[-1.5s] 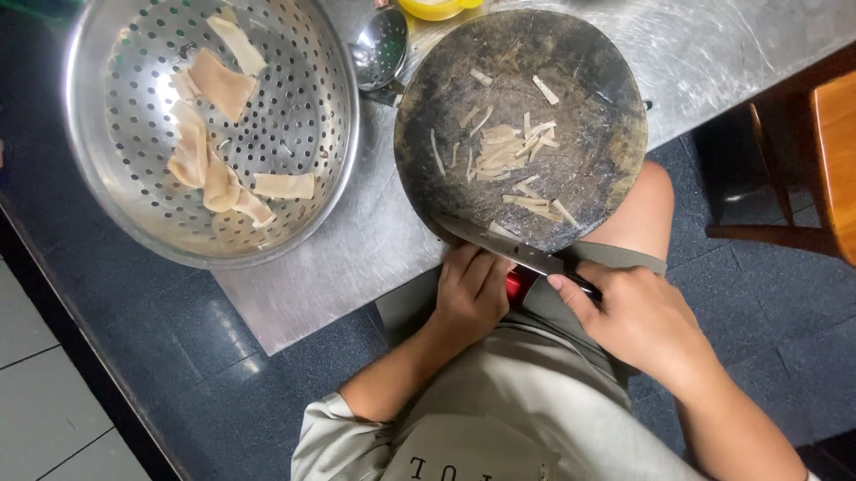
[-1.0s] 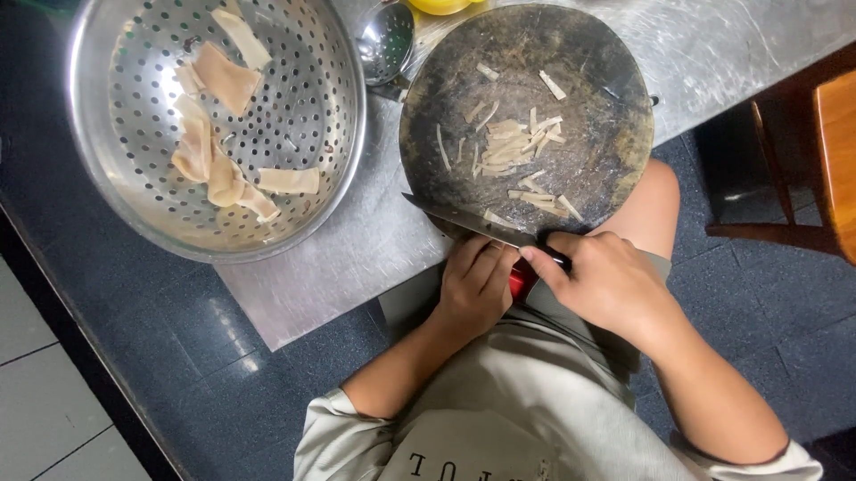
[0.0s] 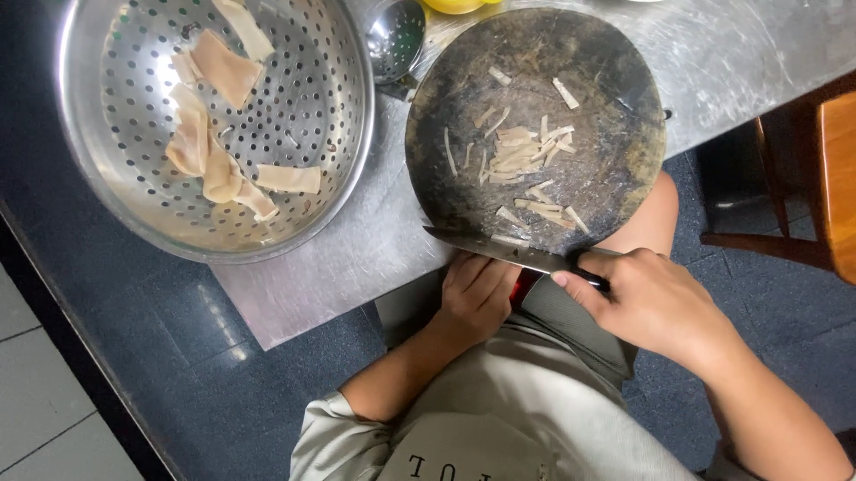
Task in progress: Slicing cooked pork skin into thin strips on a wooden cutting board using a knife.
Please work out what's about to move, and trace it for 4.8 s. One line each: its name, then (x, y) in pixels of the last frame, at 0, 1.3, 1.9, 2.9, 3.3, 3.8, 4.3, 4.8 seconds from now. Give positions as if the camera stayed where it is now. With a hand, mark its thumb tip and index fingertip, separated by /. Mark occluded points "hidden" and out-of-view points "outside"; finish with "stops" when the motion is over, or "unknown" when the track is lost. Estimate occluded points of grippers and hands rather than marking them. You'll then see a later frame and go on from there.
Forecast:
black-handled kitchen knife: (516, 255) (518, 253) (531, 266) (517, 260) (515, 260) (486, 249) (521, 264) (521, 265)
right hand: (559, 281)/(588, 291) (560, 278)/(595, 294) (579, 296)/(591, 287) (566, 286)/(580, 294) (558, 287)/(583, 292) (527, 267)/(551, 293) (568, 292)/(579, 291) (566, 289)/(578, 286)

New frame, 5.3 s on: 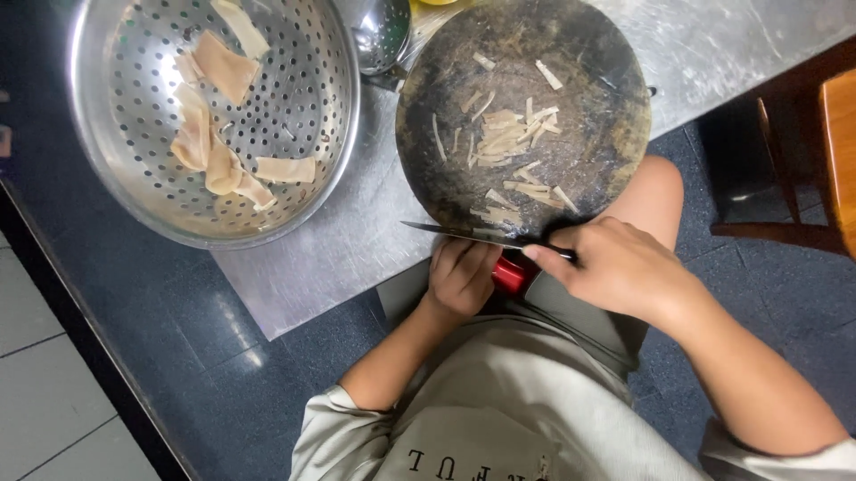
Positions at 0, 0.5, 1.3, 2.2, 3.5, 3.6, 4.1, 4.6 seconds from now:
black-handled kitchen knife: (488, 238) (539, 237) (518, 254) (495, 247) (525, 253) (535, 245) (574, 198) (594, 138)
pile of sliced pork skin strips: (507, 136) (507, 136) (507, 136) (507, 136) (507, 136) (507, 149) (534, 132) (544, 103)
left hand: (487, 256)/(503, 245) (485, 252)/(494, 254) (492, 253)/(493, 257) (488, 251)/(492, 248) (477, 91)/(484, 66) (492, 90)/(507, 74) (567, 141)/(559, 97) (551, 106)/(554, 92)
right hand: (528, 254)/(548, 268) (588, 260)/(619, 290) (559, 281)/(574, 283) (533, 267)/(552, 271) (560, 286)/(577, 271) (572, 282)/(591, 269) (595, 232)/(621, 219) (620, 179)/(653, 166)

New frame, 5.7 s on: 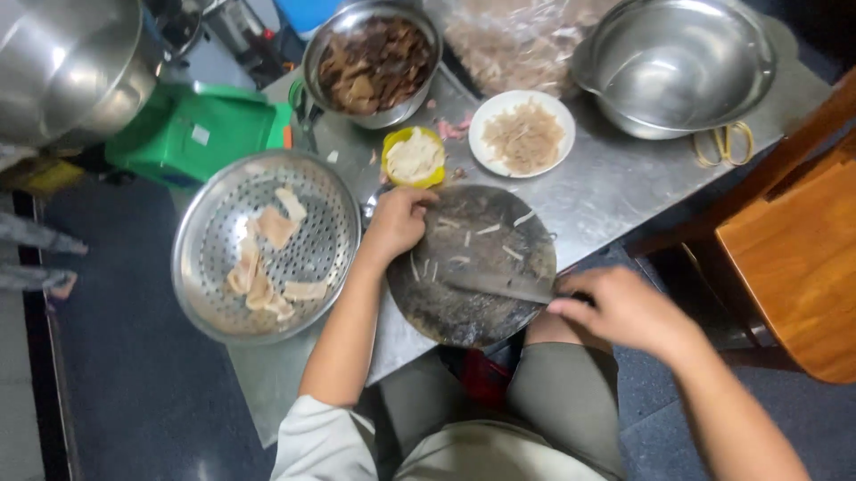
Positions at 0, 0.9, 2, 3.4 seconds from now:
black-handled kitchen knife: (522, 289) (569, 273) (523, 271) (556, 160)
small bunch of pork skin strips: (469, 242) (469, 242) (463, 248) (518, 145)
left hand: (421, 206)/(437, 197) (423, 238)/(437, 215) (440, 280)/(444, 248) (502, 140)/(511, 125)
right hand: (546, 306)/(550, 298) (592, 288)/(579, 287) (536, 294)/(540, 273) (568, 189)/(564, 159)

